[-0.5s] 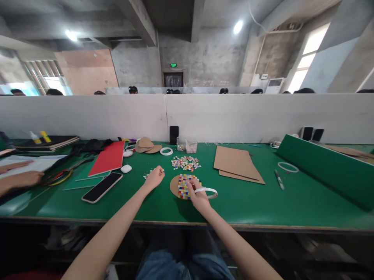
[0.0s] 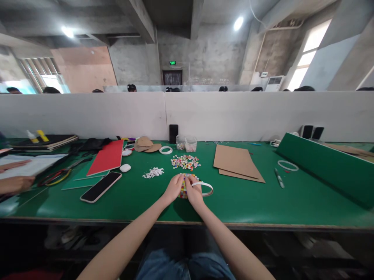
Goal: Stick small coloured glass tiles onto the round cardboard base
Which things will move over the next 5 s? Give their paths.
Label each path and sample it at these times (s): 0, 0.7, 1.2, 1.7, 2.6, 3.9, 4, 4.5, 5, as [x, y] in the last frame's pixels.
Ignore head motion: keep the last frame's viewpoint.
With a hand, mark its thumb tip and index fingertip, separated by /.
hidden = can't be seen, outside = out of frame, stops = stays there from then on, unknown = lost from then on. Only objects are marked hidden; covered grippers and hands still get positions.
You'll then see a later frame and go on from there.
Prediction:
white double-sided tape roll: [202, 188] [201, 186] [202, 191] [201, 191] [203, 191] [215, 200] [215, 198] [210, 194] [201, 186]
small glass tile: hidden hidden hidden hidden hidden hidden hidden [179, 165] [176, 180]
left hand: [184, 175]/[187, 180] [178, 174]/[178, 182] [181, 188]/[179, 186] [180, 190]/[179, 185] [183, 190]/[181, 185] [188, 171]/[186, 168] [188, 172]/[187, 168] [183, 168]/[182, 166] [176, 180]/[177, 189]
right hand: [186, 177]/[183, 182] [187, 179]/[184, 179] [189, 188]/[186, 181] [189, 188]/[186, 182] [190, 189]/[187, 182] [198, 195]/[193, 187] [198, 195]/[193, 186] [195, 192]/[190, 184] [188, 185]/[185, 178]

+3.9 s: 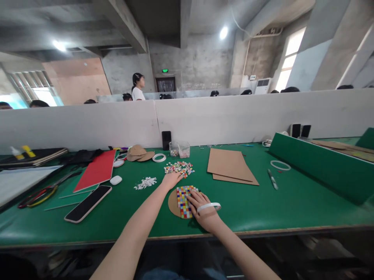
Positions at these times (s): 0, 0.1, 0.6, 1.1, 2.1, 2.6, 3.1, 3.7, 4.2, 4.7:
white double-sided tape roll: [209, 207] [209, 205] [204, 202] [195, 193] [207, 206] [203, 207] [201, 206] [220, 231] [220, 256] [223, 269]
small glass tile: hidden hidden [173, 172] [168, 189] [163, 201] [170, 205] [172, 204] [176, 214] [185, 228] [186, 229]
left hand: [181, 178]/[180, 174] [182, 179]/[181, 175] [176, 175]/[175, 173] [168, 189]/[170, 198] [163, 203]/[166, 203] [172, 213]/[176, 207] [175, 213]/[178, 210] [177, 215]/[180, 216] [185, 232]/[182, 217] [187, 233]/[184, 225]
right hand: [192, 203]/[186, 195] [192, 203]/[186, 194] [189, 200]/[183, 192] [182, 193]/[178, 186] [188, 203]/[188, 192] [187, 205]/[188, 194] [188, 205]/[188, 195] [197, 208]/[192, 212] [188, 230]/[179, 230] [190, 236]/[182, 224]

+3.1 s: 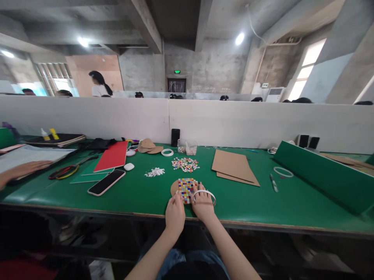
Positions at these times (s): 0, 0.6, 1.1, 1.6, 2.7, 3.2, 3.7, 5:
white double-sided tape roll: [204, 198] [221, 215] [221, 226] [223, 235] [218, 240] [218, 240] [222, 236] hidden
small glass tile: [178, 192] [184, 197] [193, 204] [195, 204] [189, 204] [187, 207] [194, 204] [193, 204]
left hand: [180, 200]/[183, 198] [185, 197]/[187, 199] [195, 205]/[191, 197] [196, 205]/[192, 202] [186, 206]/[188, 200] [184, 208]/[184, 198] [192, 213]/[191, 201] [190, 207]/[193, 202]
right hand: [192, 196]/[193, 187] [202, 194]/[196, 199] [197, 204]/[187, 207] [198, 208]/[190, 203] [192, 210]/[182, 202] [191, 220]/[185, 210] [197, 211]/[193, 207] unknown

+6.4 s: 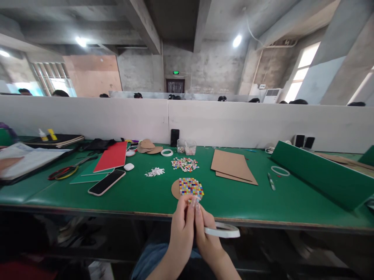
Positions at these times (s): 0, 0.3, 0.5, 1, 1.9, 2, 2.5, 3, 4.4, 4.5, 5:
white double-sided tape roll: [222, 230] [221, 231] [222, 228] [222, 225] [219, 221] [219, 219] [217, 221] [216, 227] [192, 171] stops
small glass tile: [195, 200] [194, 199] [193, 200] [194, 198] [190, 194] [192, 195] [190, 195] [188, 194] [177, 159] stops
left hand: [192, 202]/[196, 200] [192, 199]/[196, 201] [190, 199]/[197, 200] [193, 200]/[198, 197] [186, 194]/[193, 195] [188, 196]/[191, 192] [188, 197]/[191, 189] [189, 197]/[191, 187] [176, 160]/[179, 157] [176, 159]/[179, 157] [179, 160]/[182, 159]
right hand: [195, 216]/[190, 202] [194, 214]/[188, 201] [198, 211]/[189, 204] [197, 214]/[191, 200] [196, 205]/[190, 198] [195, 202]/[188, 197] [193, 203]/[184, 199] [191, 202]/[184, 204] [177, 160]/[173, 166] [178, 159]/[173, 163] [180, 160]/[176, 164]

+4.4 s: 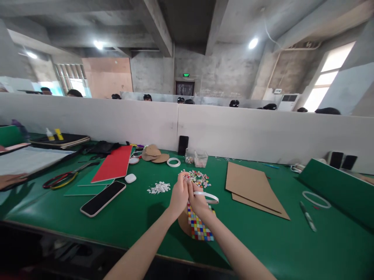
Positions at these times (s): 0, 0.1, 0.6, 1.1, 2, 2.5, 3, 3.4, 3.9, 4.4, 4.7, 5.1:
white double-sided tape roll: [206, 198] [206, 195] [204, 190] [204, 195] [201, 197] [203, 184] [209, 198] [209, 199] [210, 196] [211, 195] stops
small glass tile: [188, 178] [188, 177] [190, 176] [188, 184] [183, 183] [187, 175] [193, 184] stops
left hand: [186, 180]/[189, 175] [186, 178]/[189, 175] [189, 177]/[192, 175] [187, 184]/[191, 184] [182, 175]/[182, 178] [186, 176]/[186, 183] [192, 186]/[191, 193] [193, 186]/[192, 193] stops
right hand: [187, 181]/[181, 187] [189, 179]/[182, 183] [190, 177]/[185, 182] [188, 185]/[187, 194] [185, 186]/[185, 194] [190, 175]/[189, 183] [194, 183]/[192, 191] [194, 185]/[191, 192] [196, 184]/[190, 190] stops

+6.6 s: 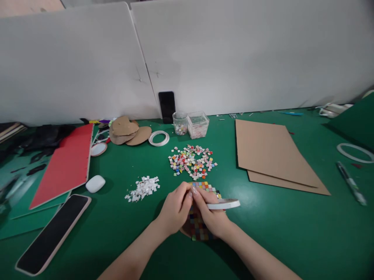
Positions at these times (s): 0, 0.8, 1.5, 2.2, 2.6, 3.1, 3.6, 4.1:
white double-sided tape roll: [223, 205] [223, 207] [223, 205] [224, 203] [222, 206] [221, 212] [225, 210] [224, 218]
left hand: [190, 193]/[193, 198] [190, 193]/[189, 202] [190, 190]/[188, 201] [191, 187]/[193, 197] [193, 190]/[191, 201] [190, 194]/[186, 205] [192, 197]/[194, 204] [189, 197]/[192, 204]
right hand: [193, 191]/[191, 205] [193, 192]/[189, 201] [194, 190]/[191, 196] [196, 189]/[196, 198] [193, 189]/[193, 200] [192, 194]/[187, 198] [198, 197]/[194, 189] [195, 193]/[195, 205]

